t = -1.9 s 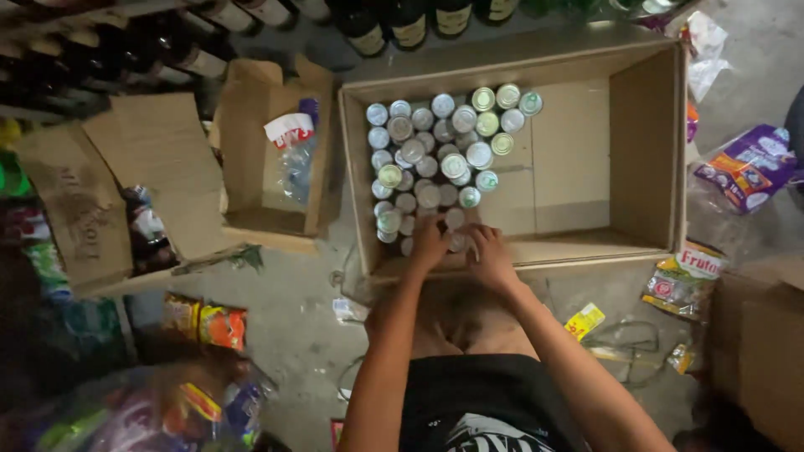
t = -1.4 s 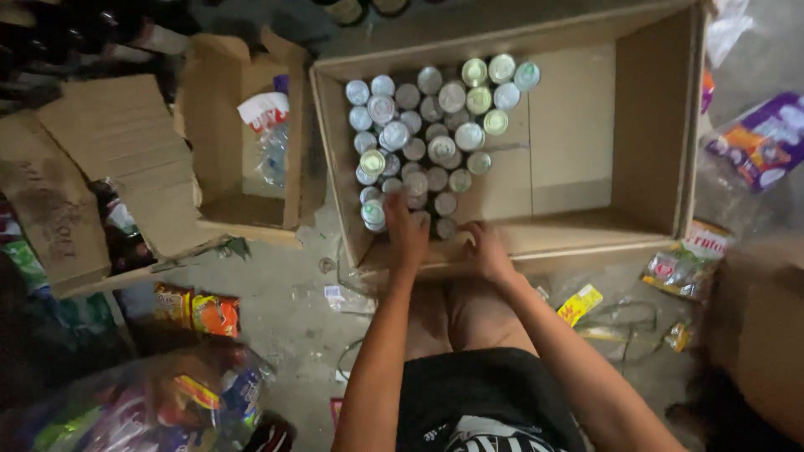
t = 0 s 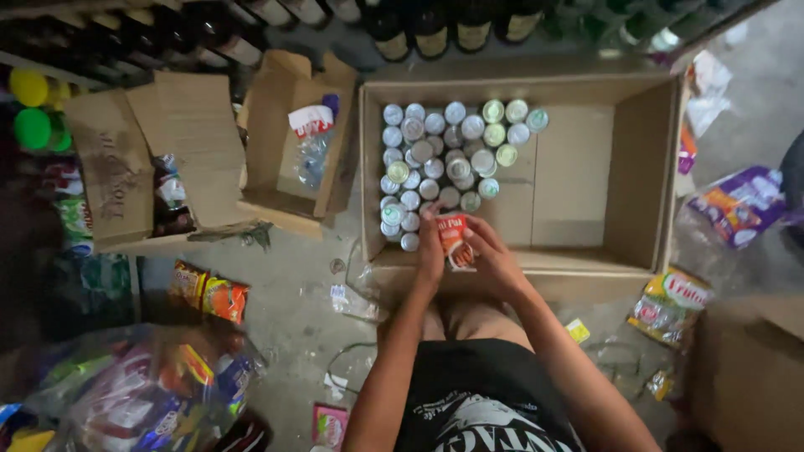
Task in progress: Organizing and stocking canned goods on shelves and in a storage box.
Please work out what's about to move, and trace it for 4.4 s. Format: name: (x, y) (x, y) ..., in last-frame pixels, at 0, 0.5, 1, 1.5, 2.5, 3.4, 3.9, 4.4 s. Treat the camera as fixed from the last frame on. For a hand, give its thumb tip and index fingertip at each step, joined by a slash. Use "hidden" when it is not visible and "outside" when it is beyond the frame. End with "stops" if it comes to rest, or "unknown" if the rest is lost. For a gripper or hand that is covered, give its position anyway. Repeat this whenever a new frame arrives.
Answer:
red Uni-Pak can: (456, 241) (439, 246) (401, 219) (292, 102) outside outside stops
left hand: (426, 214)/(443, 202) (413, 228)/(416, 205) (374, 216)/(388, 195) (284, 119)/(277, 71) outside (326, 111)/(308, 94) (416, 248)/(411, 237) (424, 261)/(422, 249)
right hand: (469, 231)/(456, 218) (448, 241)/(436, 227) (414, 220)/(402, 202) (279, 125)/(270, 66) outside (343, 112)/(326, 84) (437, 262)/(438, 243) (422, 267)/(421, 259)

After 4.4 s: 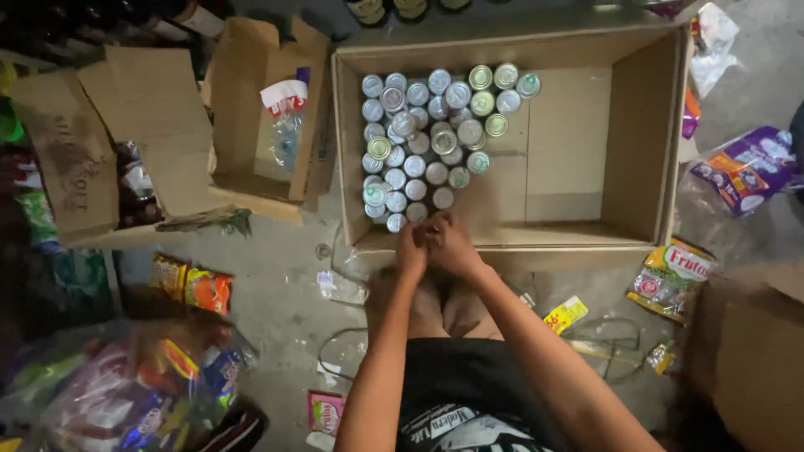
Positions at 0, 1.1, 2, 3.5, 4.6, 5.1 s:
white Century tuna can: (374, 195) (414, 195) (428, 268) hidden hidden hidden
left hand: (423, 233)/(421, 219) (423, 206)/(406, 181) (399, 230)/(440, 233) unknown
right hand: (423, 239)/(421, 230) (454, 222)/(445, 207) (445, 299)/(442, 238) unknown

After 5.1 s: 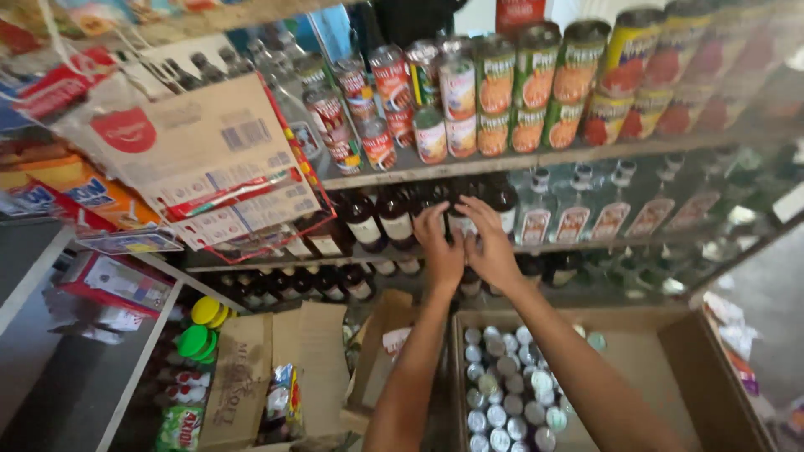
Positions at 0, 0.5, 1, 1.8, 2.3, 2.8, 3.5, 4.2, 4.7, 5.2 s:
white Century tuna can with gold end: (495, 375) (495, 375) (495, 375) (495, 375) (510, 370) (515, 375) (559, 426) (562, 433) (463, 361) (369, 176)
left hand: (455, 227)/(444, 205) (503, 366)/(502, 347) (528, 430)/(529, 412) (516, 439)/(508, 423) (512, 371)/(503, 353) (525, 384)/(506, 358) (553, 450)/(545, 415) (567, 447)/(542, 405) (475, 376)/(456, 330) (395, 179)/(366, 145)
right hand: (473, 237)/(459, 206) (508, 369)/(505, 345) (538, 433)/(534, 409) outside/(540, 437) (543, 428)/(535, 412) (544, 412)/(535, 395) (561, 429)/(562, 390) outside/(566, 423) (473, 388)/(475, 343) (415, 276)/(407, 232)

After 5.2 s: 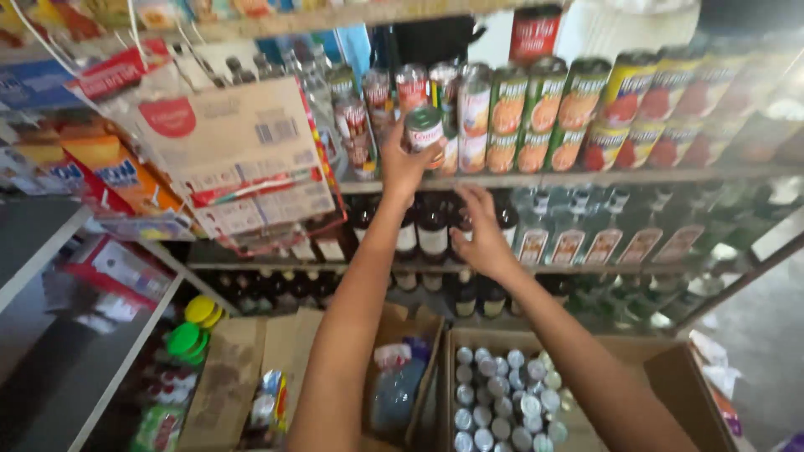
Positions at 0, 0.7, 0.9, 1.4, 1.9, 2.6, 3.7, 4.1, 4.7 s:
green Young's Town sardine can: (538, 342) (538, 342) (538, 342) (538, 342) (538, 342) (538, 342) (538, 342) (538, 342) (508, 382)
left hand: (445, 142)/(422, 111) (447, 123)/(422, 96) (448, 123)/(417, 97) (438, 210)/(417, 190) (497, 372)/(480, 351) outside/(520, 450) outside/(514, 442) (535, 444)/(513, 423) (519, 390)/(488, 373)
right hand: (456, 228)/(456, 181) (444, 209)/(437, 162) (443, 212)/(436, 165) (454, 239)/(452, 196) (477, 402)/(481, 382) outside outside outside (533, 443)/(529, 438)

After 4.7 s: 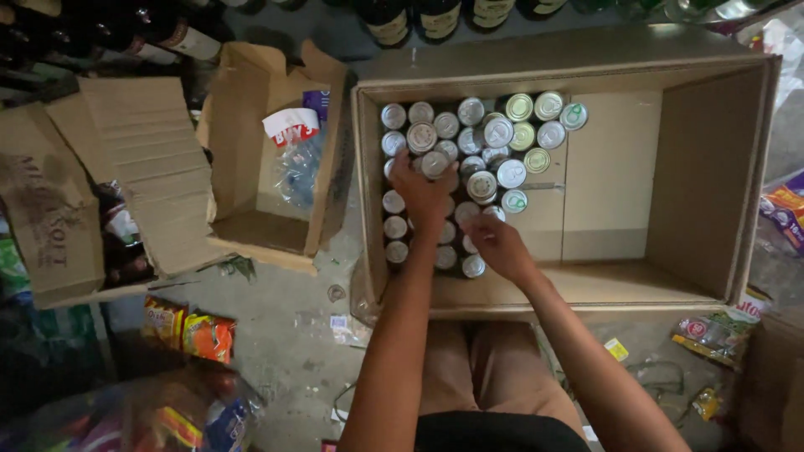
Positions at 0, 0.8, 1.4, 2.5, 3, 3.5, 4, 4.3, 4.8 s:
green Young's Town sardine can: (435, 166) (433, 213) (446, 225) (488, 354) outside hidden hidden hidden hidden
green Young's Town sardine can: (498, 132) (498, 132) (511, 157) hidden hidden hidden hidden hidden hidden
left hand: (455, 165)/(406, 147) (394, 188)/(426, 190) (427, 204)/(433, 194) (456, 300)/(432, 241) (439, 376)/(405, 258) outside unknown
right hand: (472, 230)/(468, 223) (480, 198)/(476, 157) (492, 173)/(513, 134) (484, 328)/(487, 274) (474, 400)/(487, 292) outside unknown

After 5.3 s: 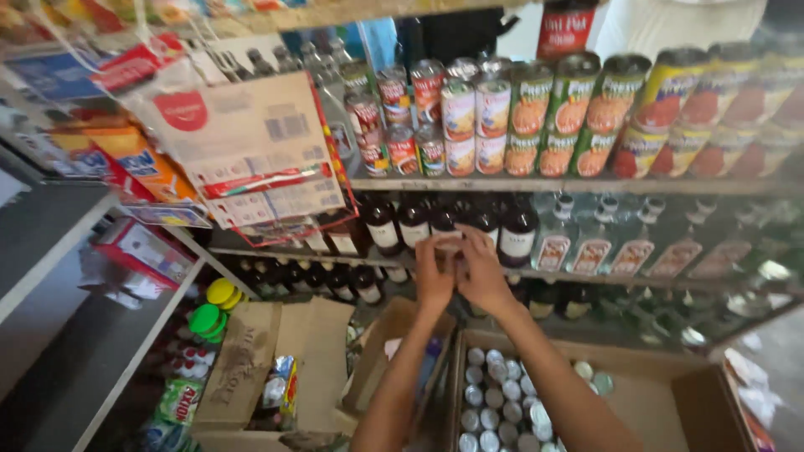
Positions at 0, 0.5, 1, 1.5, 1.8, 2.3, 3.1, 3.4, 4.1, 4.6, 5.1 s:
green Young's Town sardine can: hidden hidden (544, 432) (544, 432) (550, 429) (558, 445) outside outside (470, 321) (403, 192) (401, 129)
left hand: (449, 253)/(444, 236) (518, 428)/(514, 408) outside/(525, 446) outside/(526, 417) (553, 445)/(550, 413) outside/(550, 423) outside (525, 444)/(547, 441) (461, 352)/(450, 319) (420, 207)/(391, 172) (415, 144)/(383, 110)
right hand: (461, 264)/(450, 235) (547, 423)/(541, 402) outside outside outside/(572, 449) outside/(577, 438) outside outside/(545, 447) (466, 358)/(478, 316) (412, 251)/(427, 190) (405, 231)/(408, 175)

